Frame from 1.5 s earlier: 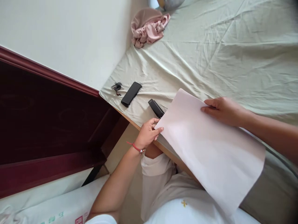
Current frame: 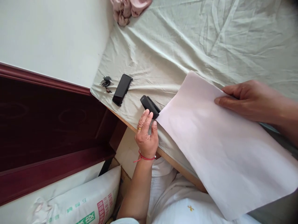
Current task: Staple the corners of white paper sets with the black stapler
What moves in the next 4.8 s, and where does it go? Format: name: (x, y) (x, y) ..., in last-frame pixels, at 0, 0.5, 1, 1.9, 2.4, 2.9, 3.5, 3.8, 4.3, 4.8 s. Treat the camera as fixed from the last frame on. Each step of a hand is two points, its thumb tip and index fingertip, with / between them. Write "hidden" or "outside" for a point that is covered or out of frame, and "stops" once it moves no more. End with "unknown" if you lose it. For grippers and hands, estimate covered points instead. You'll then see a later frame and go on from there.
stack of white paper: (223, 143) (223, 141) (222, 141) (217, 130) (206, 116) (204, 121) (201, 125) (208, 132) (206, 128) (211, 130)
left hand: (155, 122)/(154, 113) (153, 121)/(155, 114) (150, 124)/(158, 114) (137, 137)/(155, 131) (172, 127)/(167, 133) (167, 130)/(166, 140) (164, 129)/(162, 137) (163, 130)/(161, 136) (156, 129)/(160, 135) (156, 129)/(160, 133)
right hand: (217, 101)/(225, 109) (216, 102)/(220, 109) (215, 101)/(219, 108) (222, 96)/(219, 99) unknown

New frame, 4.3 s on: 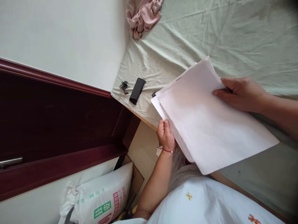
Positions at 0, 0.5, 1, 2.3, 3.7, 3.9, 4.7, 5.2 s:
stack of white paper: (209, 117) (213, 118) (210, 116) (209, 114) (210, 114) (210, 111) (211, 111) (206, 118)
left hand: (166, 119)/(169, 126) (167, 118)/(170, 124) (167, 119)/(170, 124) (174, 120)/(171, 121) (175, 121)/(172, 119) (172, 120)/(171, 118) (175, 120)/(172, 116) (173, 120)/(172, 115)
right hand: (216, 94)/(229, 93) (216, 92)/(224, 93) (216, 92)/(218, 95) (213, 93)/(219, 89) (217, 92)/(217, 91) (218, 91)/(215, 91) (218, 90)/(219, 89) (218, 90)/(217, 88)

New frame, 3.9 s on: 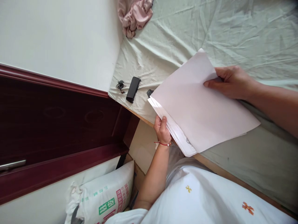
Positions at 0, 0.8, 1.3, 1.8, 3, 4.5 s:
stack of white paper: (200, 105) (201, 105) (197, 112) (197, 113) (153, 95) (183, 104)
left hand: (166, 115)/(166, 114) (168, 115)/(166, 112) (167, 116)/(166, 111) (169, 116)/(167, 112) (144, 112)/(146, 109) unknown
right hand: (206, 85)/(205, 85) (207, 84)/(208, 83) (207, 84)/(206, 82) (206, 85)/(208, 84) (204, 84)/(204, 97) (205, 100)/(201, 95)

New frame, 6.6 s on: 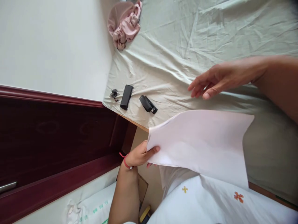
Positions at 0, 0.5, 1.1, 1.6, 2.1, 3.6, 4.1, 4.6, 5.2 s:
stack of white paper: (203, 143) (218, 137) (207, 129) (199, 124) (197, 127) (198, 124) (197, 121) stops
left hand: (161, 149)/(158, 158) (171, 138)/(165, 142) (160, 122)/(155, 122) (156, 120)/(153, 129) (146, 118)/(150, 114) (156, 115)/(153, 120) (155, 113)/(152, 117) (149, 117)/(148, 105) (152, 118)/(154, 107)
right hand: (199, 97)/(189, 92) (189, 111)/(198, 111) (187, 102)/(196, 102) (185, 96)/(195, 97) (184, 95)/(195, 95) (187, 92)/(195, 96) stops

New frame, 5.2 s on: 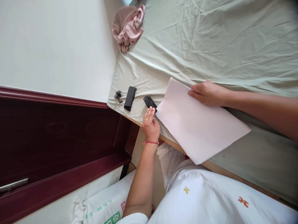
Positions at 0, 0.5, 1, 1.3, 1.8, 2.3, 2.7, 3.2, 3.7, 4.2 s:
stack of white paper: (199, 121) (203, 125) (215, 137) (194, 130) (171, 107) (173, 99) (174, 95) (174, 94) (172, 90) (173, 94)
left hand: (154, 119)/(156, 108) (149, 121)/(149, 120) (174, 130)/(169, 127) (162, 129)/(161, 128) (150, 127)/(152, 124) (156, 122)/(152, 121) (156, 124)/(153, 123) (152, 123)/(154, 123) (163, 127)/(156, 124) (160, 126)/(155, 123)
right hand: (189, 93)/(196, 96) (188, 97)/(196, 101) (187, 110)/(197, 112) (195, 119)/(196, 113) (196, 90)/(195, 89) (191, 84)/(199, 81) (192, 81)/(205, 78) (191, 77)/(207, 77) (193, 72)/(216, 76) unknown

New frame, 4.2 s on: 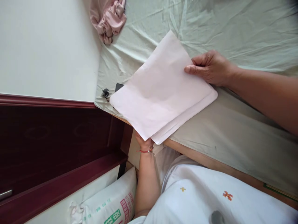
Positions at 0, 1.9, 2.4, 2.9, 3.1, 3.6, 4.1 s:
stack of white paper: (163, 91) (173, 105) (173, 105) (173, 105) (173, 106) (173, 105) (165, 96)
black smartphone: (119, 89) (118, 95) (118, 96) stops
left hand: (151, 126)/(146, 122) (122, 101)/(111, 96) (122, 100)/(112, 95) (122, 105)/(109, 98) (123, 105)/(109, 98) (127, 122)/(125, 121) (141, 126)/(145, 116)

